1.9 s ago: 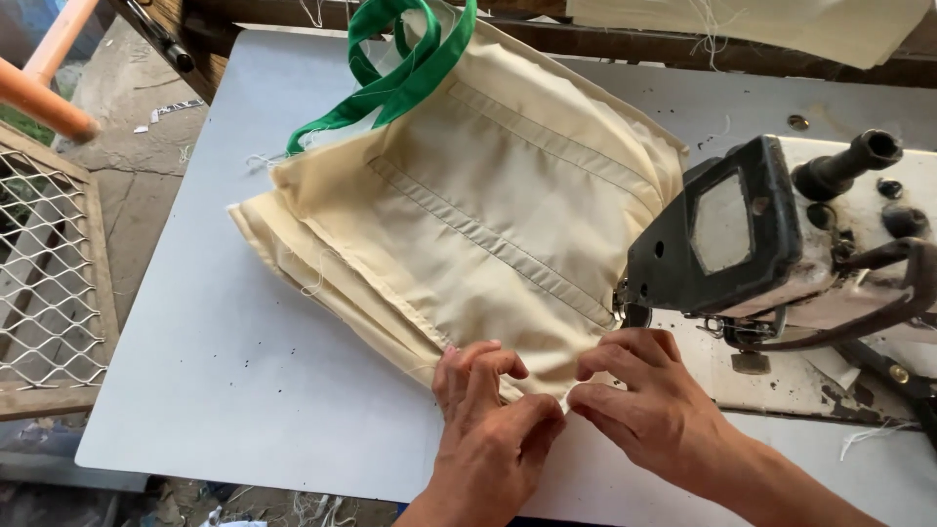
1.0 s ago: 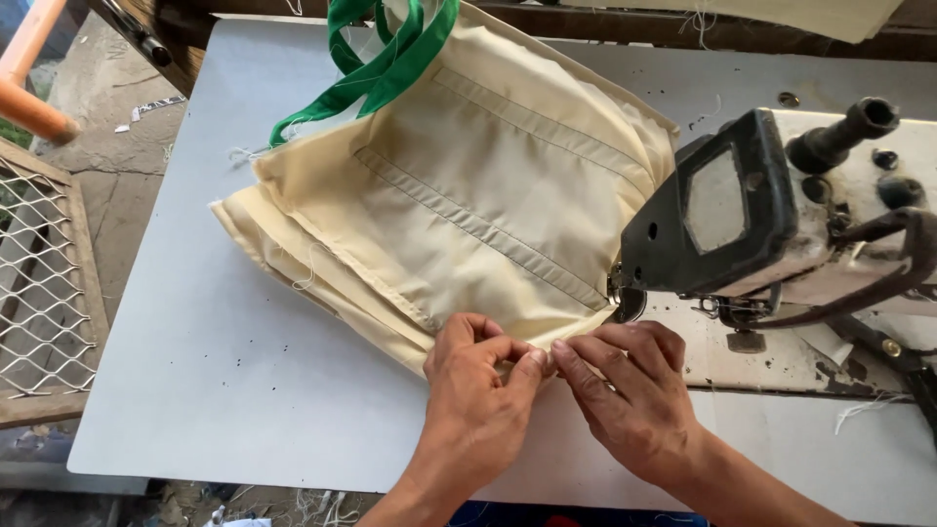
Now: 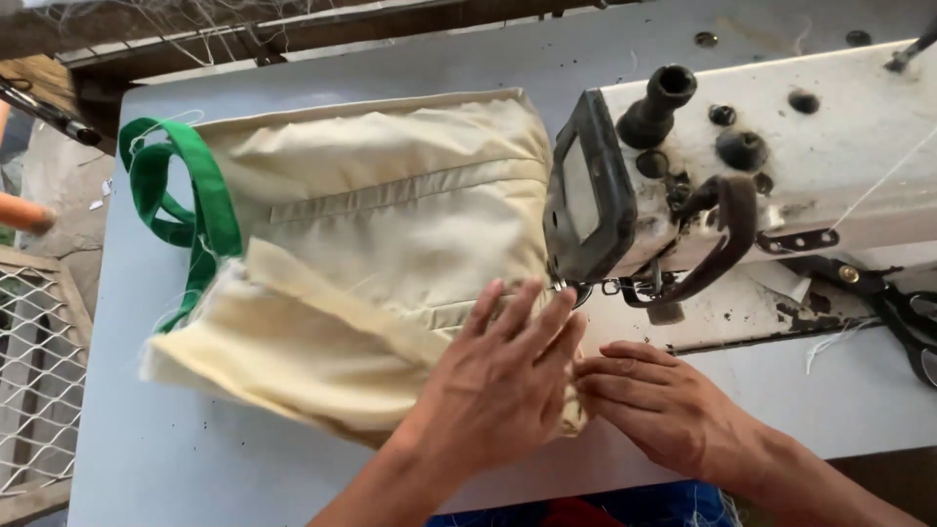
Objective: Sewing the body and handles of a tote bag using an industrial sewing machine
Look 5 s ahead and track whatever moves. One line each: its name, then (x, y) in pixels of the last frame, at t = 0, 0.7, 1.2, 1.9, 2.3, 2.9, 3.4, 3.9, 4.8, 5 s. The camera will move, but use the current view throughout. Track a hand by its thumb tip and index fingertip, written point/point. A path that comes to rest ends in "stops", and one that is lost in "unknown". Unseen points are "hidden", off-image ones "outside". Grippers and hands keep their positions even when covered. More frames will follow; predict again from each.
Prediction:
cream tote bag with green handles: (373, 263) (367, 251) (359, 248) (358, 221) (366, 219) (371, 226) (370, 228) (370, 227) (352, 238) (357, 226)
left hand: (574, 384)/(579, 317) (558, 287)/(557, 230) (551, 279)/(560, 219) (546, 272)/(558, 214) (552, 280)/(559, 225) (564, 372)/(567, 368) (572, 393)/(568, 378) (591, 377)/(566, 372) (552, 356)/(523, 352) (572, 342)/(558, 353)
right hand: (601, 411)/(580, 401) (602, 396)/(582, 392) (611, 404)/(581, 388) (599, 359)/(580, 345) (602, 377)/(577, 356) (574, 365)/(552, 350) (583, 348)/(571, 339) (579, 350)/(576, 338) (581, 348)/(569, 346) (585, 338)/(586, 345)

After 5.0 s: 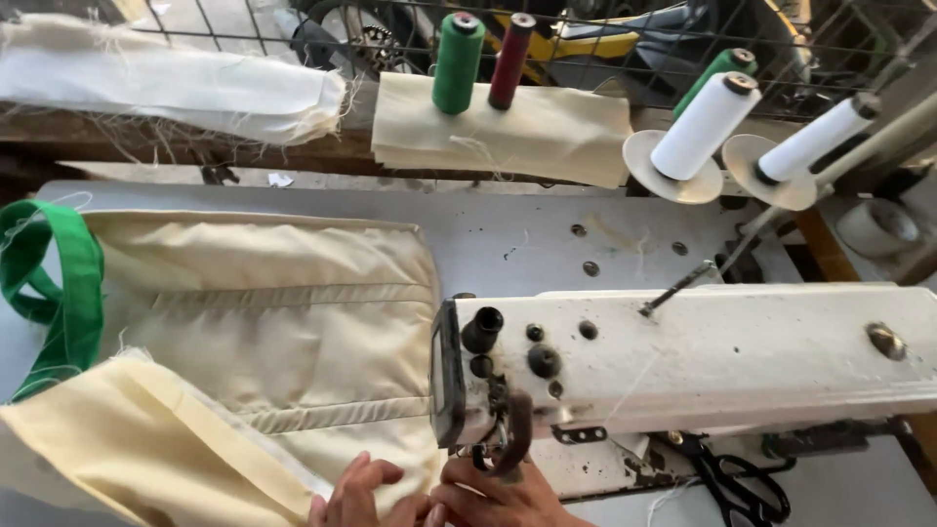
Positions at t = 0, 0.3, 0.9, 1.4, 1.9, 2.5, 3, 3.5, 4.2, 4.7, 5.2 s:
cream tote bag with green handles: (242, 366) (251, 379) (246, 373) (260, 362) (253, 340) (255, 314) (264, 313) (262, 324) (269, 324) (271, 325) (277, 322)
left hand: (438, 494)/(424, 505) (400, 502)/(400, 507) outside/(433, 479) (410, 434)/(444, 360) (413, 409)/(439, 341) (407, 382)/(436, 319) (413, 371)/(431, 321) (419, 440)/(415, 461) (419, 467)/(424, 473) (432, 452)/(428, 454) (416, 447)/(420, 451)
right hand: (442, 496)/(442, 504) (446, 509)/(430, 506) outside/(437, 516) outside/(436, 507) outside/(440, 473) (465, 504)/(441, 465) (437, 499)/(442, 436) outside/(375, 488) (457, 459)/(444, 452) (452, 457)/(443, 454) (453, 452)/(445, 445)

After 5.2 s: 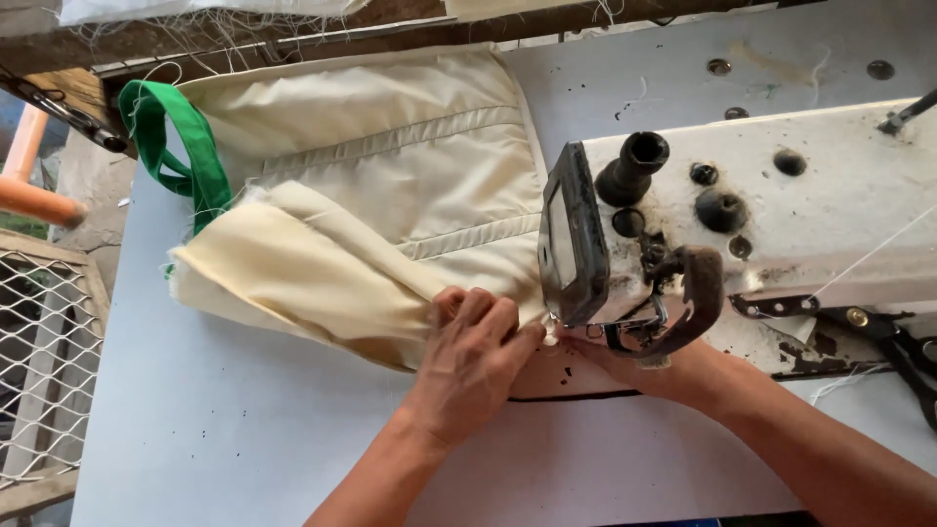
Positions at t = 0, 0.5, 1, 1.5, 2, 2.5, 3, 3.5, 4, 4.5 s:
left hand: (525, 330)/(530, 334) (538, 340)/(529, 351) (538, 343)/(541, 352) (538, 330)/(552, 332) (540, 335)/(529, 333) (537, 321)/(522, 323) (539, 330)/(522, 320) (530, 327)/(526, 321) (536, 328)/(524, 325) (539, 315)/(525, 322)
right hand: (565, 335)/(556, 328) (587, 343)/(580, 325) (582, 355)/(554, 331) (570, 346)/(551, 321) (573, 338)/(556, 309) (562, 337)/(551, 306) (549, 327)/(545, 295) (563, 327)/(563, 297) (566, 329)/(571, 301) (567, 319)/(577, 293)

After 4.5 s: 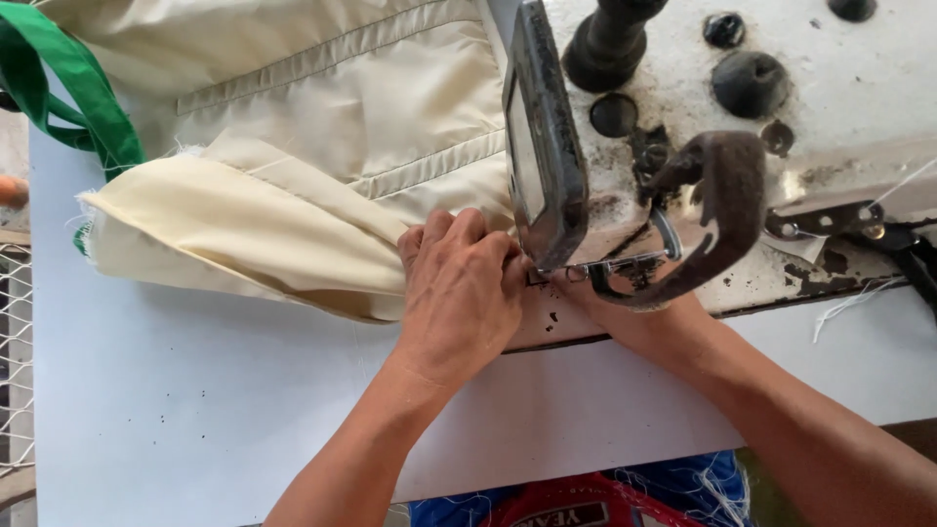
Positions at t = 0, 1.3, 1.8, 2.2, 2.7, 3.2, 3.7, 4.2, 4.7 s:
cream tote bag with green handles: (305, 135) (303, 158) (302, 153) (301, 161) (305, 155) (310, 161) (306, 160) (303, 152) (310, 143)
left hand: (524, 257)/(509, 267) (523, 255)/(523, 262) (528, 252)/(519, 260) (527, 255)/(517, 266) (534, 246)/(508, 245) (515, 240)/(515, 246) (523, 238)/(516, 244) (505, 247)/(508, 250) (518, 268)/(517, 258)
right hand: (557, 259)/(566, 228) (555, 233)/(573, 213) (562, 240)/(582, 225) (555, 246)/(577, 235) (558, 241)/(581, 226) (554, 235)/(574, 215) (545, 250)/(575, 228) (718, 337)/(747, 333) (581, 454)/(587, 388)

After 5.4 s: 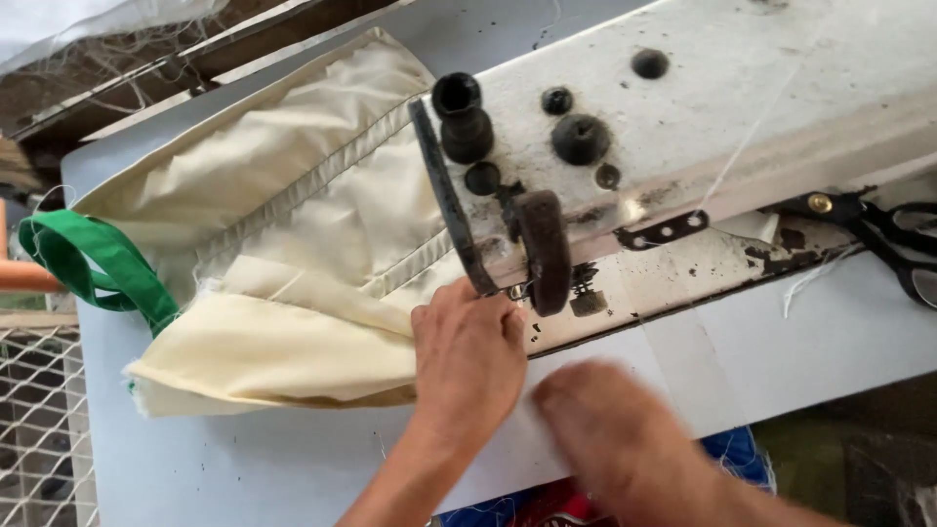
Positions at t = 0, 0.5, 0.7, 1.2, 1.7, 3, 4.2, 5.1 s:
cream tote bag with green handles: (300, 246) (289, 291) (283, 287) (290, 279) (284, 278) (294, 312) (301, 314) (279, 355)
left hand: (515, 310)/(509, 335) (520, 315)/(514, 327) (515, 316)/(505, 330) (508, 313)/(501, 338) (501, 309)/(497, 337) (438, 418)/(415, 442) (145, 378)/(126, 398) (82, 473)/(63, 478)
right hand: (543, 430)/(527, 406) (509, 297)/(552, 314) (514, 308)/(526, 319) (544, 317)/(511, 283) (555, 321)/(513, 284) unknown

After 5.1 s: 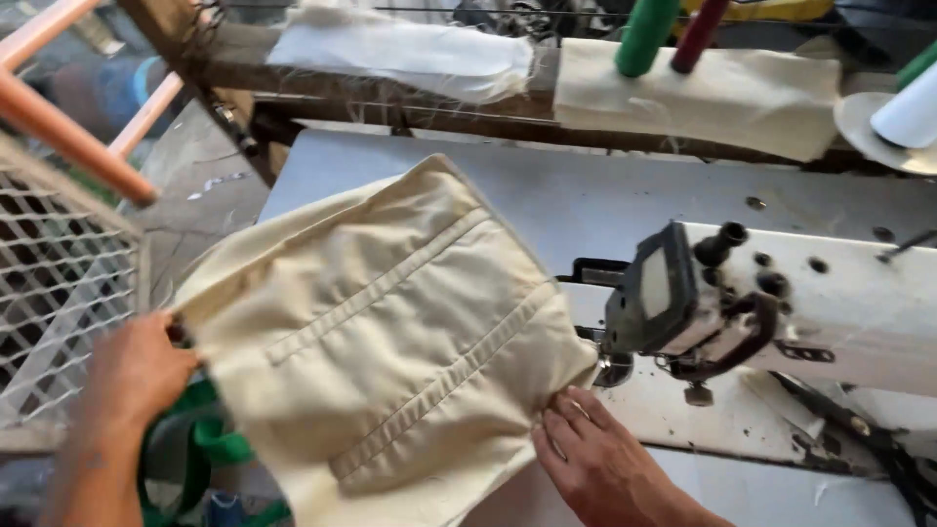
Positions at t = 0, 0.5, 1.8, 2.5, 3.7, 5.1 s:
cream tote bag with green handles: (392, 340) (394, 349) (394, 351) (410, 462) (432, 443) (438, 404)
left hand: (172, 354)/(153, 350) (517, 448)/(525, 442) (515, 447)/(501, 465) (588, 444)/(594, 418) (580, 395)/(587, 392) (585, 395)/(606, 377)
right hand: (551, 445)/(536, 426) (590, 426)/(577, 413) (549, 404)/(552, 400) (616, 490)/(597, 480) (616, 493)/(598, 476) (617, 457)/(601, 439)

